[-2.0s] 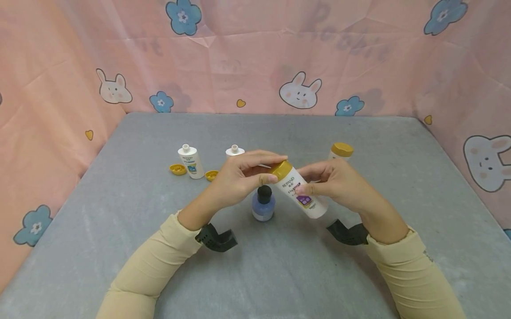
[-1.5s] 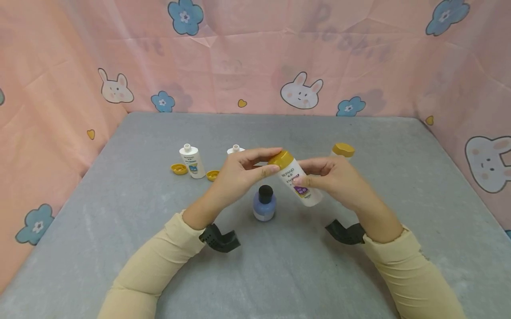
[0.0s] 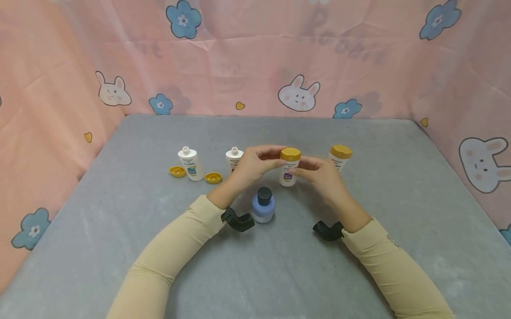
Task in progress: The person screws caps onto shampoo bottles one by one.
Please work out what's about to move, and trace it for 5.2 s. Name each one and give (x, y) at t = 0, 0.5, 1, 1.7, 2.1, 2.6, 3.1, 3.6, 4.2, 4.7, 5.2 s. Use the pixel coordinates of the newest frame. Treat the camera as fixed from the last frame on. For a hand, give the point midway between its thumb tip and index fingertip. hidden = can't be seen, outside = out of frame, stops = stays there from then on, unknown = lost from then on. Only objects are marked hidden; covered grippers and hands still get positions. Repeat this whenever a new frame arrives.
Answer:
left hand: (293, 155) (294, 158) (291, 157) (243, 145) (227, 153) (224, 169) (226, 173) (225, 175) (225, 177) (226, 180) (227, 181)
right hand: (297, 164) (297, 165) (297, 166) (302, 155) (293, 158) (273, 159) (260, 159) (251, 164) (246, 164) stops

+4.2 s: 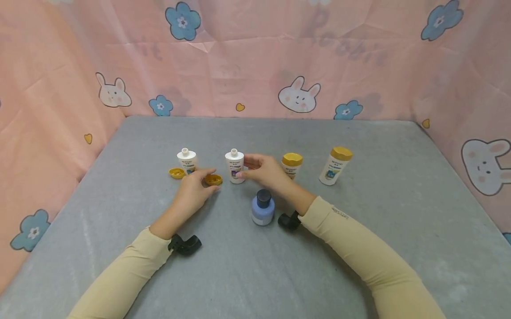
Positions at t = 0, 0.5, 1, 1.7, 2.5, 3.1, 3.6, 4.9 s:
white shampoo bottle with purple label: (236, 167) (235, 168) (237, 169) (245, 161) (258, 156) (261, 162) (261, 169) (264, 172)
golden yellow bottle cap: (213, 180) (214, 182) (215, 182) (219, 169) (234, 150) (235, 148) (234, 147) (240, 149)
left hand: (225, 178) (226, 182) (226, 183) (231, 169) (246, 151) (246, 148) (243, 148) (248, 149)
right hand: (246, 166) (242, 168) (245, 168) (252, 162) (266, 156) (270, 164) stops

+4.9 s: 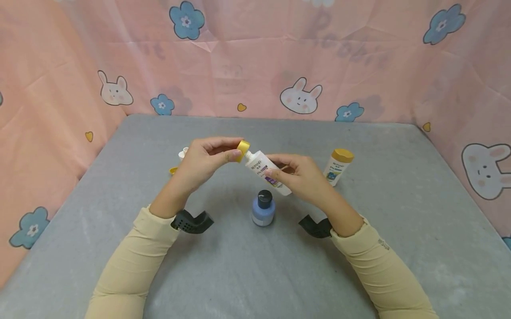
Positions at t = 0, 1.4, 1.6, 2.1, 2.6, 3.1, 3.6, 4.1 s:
golden yellow bottle cap: (243, 150) (248, 159) (248, 159) (248, 157) stops
left hand: (250, 149) (255, 157) (256, 158) (253, 145) (254, 151) (257, 154) stops

